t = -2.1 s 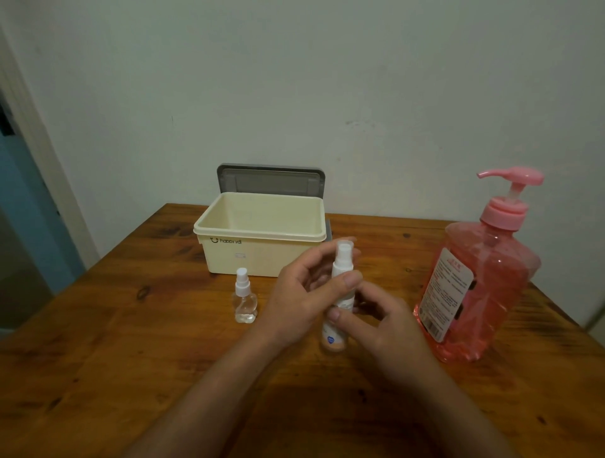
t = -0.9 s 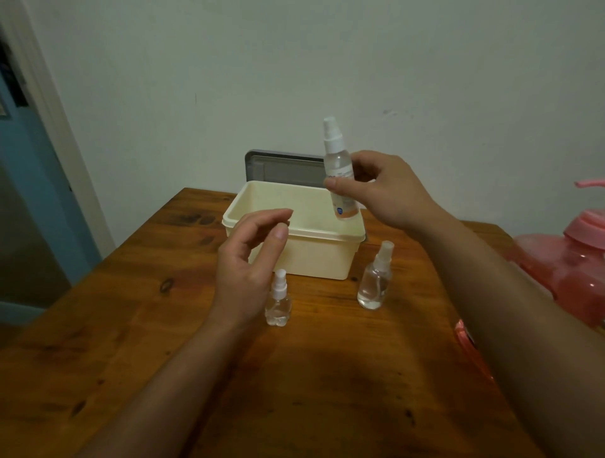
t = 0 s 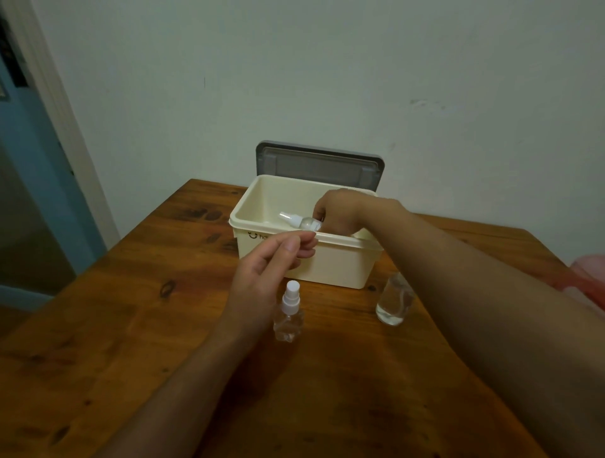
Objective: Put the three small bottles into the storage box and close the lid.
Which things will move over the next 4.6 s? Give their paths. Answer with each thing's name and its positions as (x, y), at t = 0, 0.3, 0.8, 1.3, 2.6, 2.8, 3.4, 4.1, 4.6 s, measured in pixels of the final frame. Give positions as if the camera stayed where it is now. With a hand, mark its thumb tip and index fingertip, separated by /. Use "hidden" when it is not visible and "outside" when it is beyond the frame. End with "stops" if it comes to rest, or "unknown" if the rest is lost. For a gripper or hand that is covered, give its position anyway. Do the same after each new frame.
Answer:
clear spray bottle: (396, 297) (396, 297) (396, 297) hidden (403, 286) (410, 251) (344, 182) (315, 219) (312, 228)
left hand: (289, 242)/(314, 235) (291, 244)/(317, 237) (294, 247)/(318, 242) (300, 248)/(321, 242) (303, 254)/(326, 248) (320, 270)/(326, 247) (299, 335)/(316, 283) (294, 338)/(315, 296) (299, 333)/(315, 297)
right hand: (318, 231)/(317, 227) (320, 235)/(320, 236) (317, 234)/(315, 236) (319, 200)/(319, 184) (388, 293)/(398, 265) (397, 258)/(405, 233) (330, 191)/(338, 168) (315, 231)/(315, 214) (319, 233)/(319, 225)

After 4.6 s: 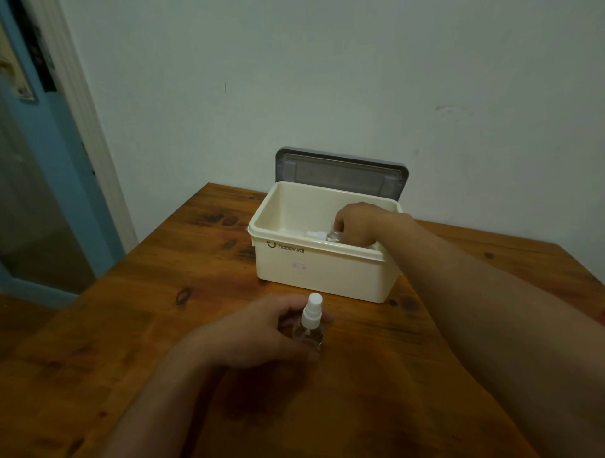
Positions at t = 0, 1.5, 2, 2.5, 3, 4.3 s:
short clear spray bottle: (310, 327) (317, 266) (324, 247) (311, 217) (299, 232) (300, 234)
left hand: (319, 351)/(336, 313) (346, 284)/(337, 254) (334, 257)/(329, 233) (360, 298)/(356, 289) (367, 305)/(364, 295) (358, 291)/(362, 275)
right hand: (338, 243)/(338, 234) (344, 281)/(327, 248) (333, 266)/(330, 236) (319, 226)/(318, 207) (308, 235)/(303, 224) (316, 213)/(318, 204)

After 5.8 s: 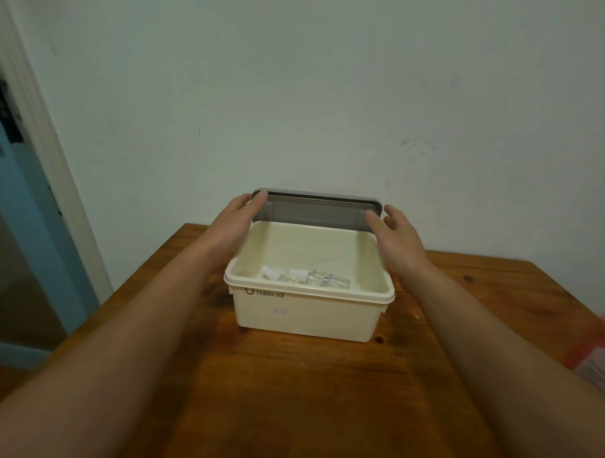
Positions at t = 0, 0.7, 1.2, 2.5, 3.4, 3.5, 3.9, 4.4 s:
gray box lid: (317, 211) (315, 208) (314, 210) (311, 253) stops
cream storage box: (309, 285) (309, 285) (309, 285) (309, 285) (307, 308) stops
left hand: (264, 189)/(254, 191) (258, 188)/(252, 186) (242, 202)/(244, 194) (238, 255)/(244, 237) (253, 250)/(248, 239) (252, 252)/(249, 239) (254, 253)/(260, 250) (253, 251)/(238, 236)
right hand: (370, 208)/(387, 201) (372, 209)/(374, 192) (378, 226)/(384, 198) (385, 292)/(385, 255) (373, 261)/(375, 260) (374, 264)/(368, 264) (370, 267)/(362, 269) (374, 261)/(389, 255)

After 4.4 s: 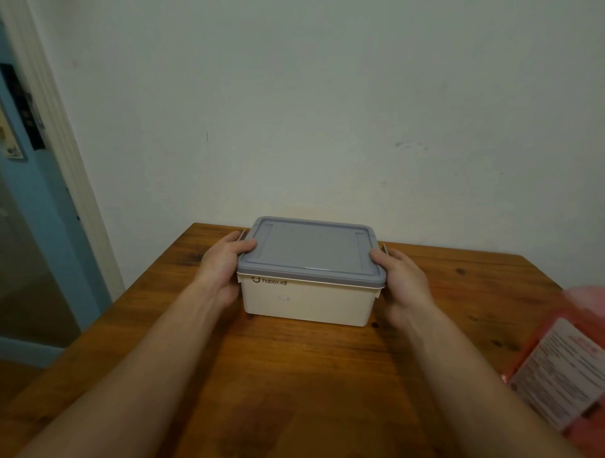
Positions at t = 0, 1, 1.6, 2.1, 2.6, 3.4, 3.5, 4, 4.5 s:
gray box lid: (312, 247) (309, 247) (310, 247) (311, 247) (313, 240) (314, 224) (313, 223) (313, 216) (313, 212)
cream storage box: (307, 294) (307, 293) (308, 293) (308, 293) (310, 283) (311, 262) (311, 260) (312, 252) (312, 247)
left hand: (259, 244)/(245, 232) (260, 246)/(249, 226) (263, 243)/(252, 224) (251, 233)/(252, 231) (255, 231)/(255, 226) (262, 218)/(263, 213) (262, 217)/(263, 211) (264, 211)/(276, 210) (265, 209)/(273, 206)
right hand: (369, 252)/(384, 248) (369, 251)/(361, 254) (369, 247)/(363, 244) (374, 253)/(377, 248) (371, 248)/(376, 241) (364, 234)/(367, 227) (363, 231)/(365, 226) (360, 226)/(361, 222) (358, 217)/(360, 216)

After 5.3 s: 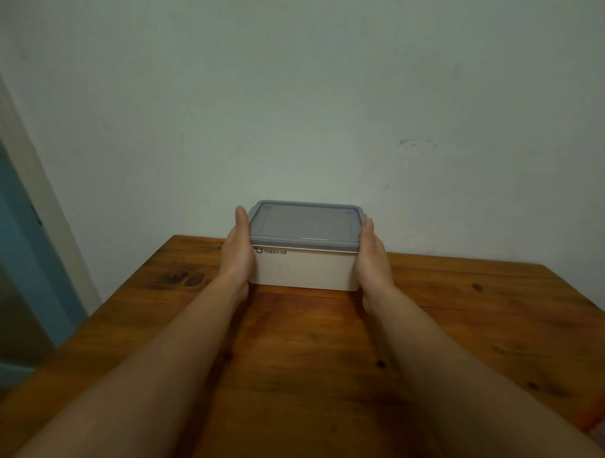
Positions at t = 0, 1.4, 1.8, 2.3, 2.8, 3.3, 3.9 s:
large pink pump bottle: (596, 425) (596, 425) (596, 425) (596, 425) outside outside (520, 327)
left hand: (240, 204)/(261, 222) (402, 299)/(389, 261) (558, 373)/(519, 311) outside outside outside (539, 367)/(489, 311)
right hand: (368, 217)/(364, 230) (485, 347)/(448, 303) outside/(572, 414) outside outside outside (507, 413)/(529, 353)

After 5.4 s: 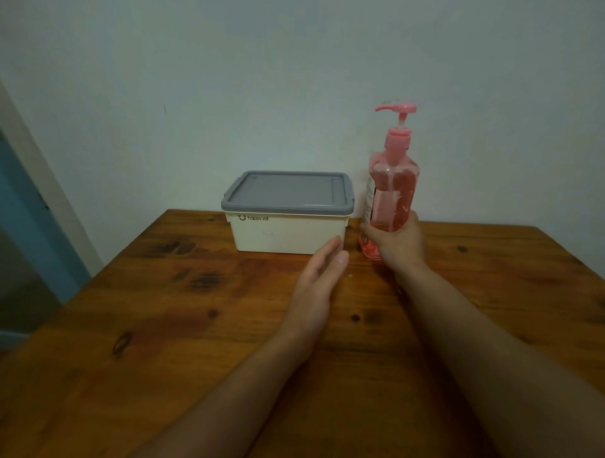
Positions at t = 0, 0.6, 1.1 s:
right hand: (361, 222)/(391, 206) (355, 208)/(385, 196) (349, 212)/(386, 198)

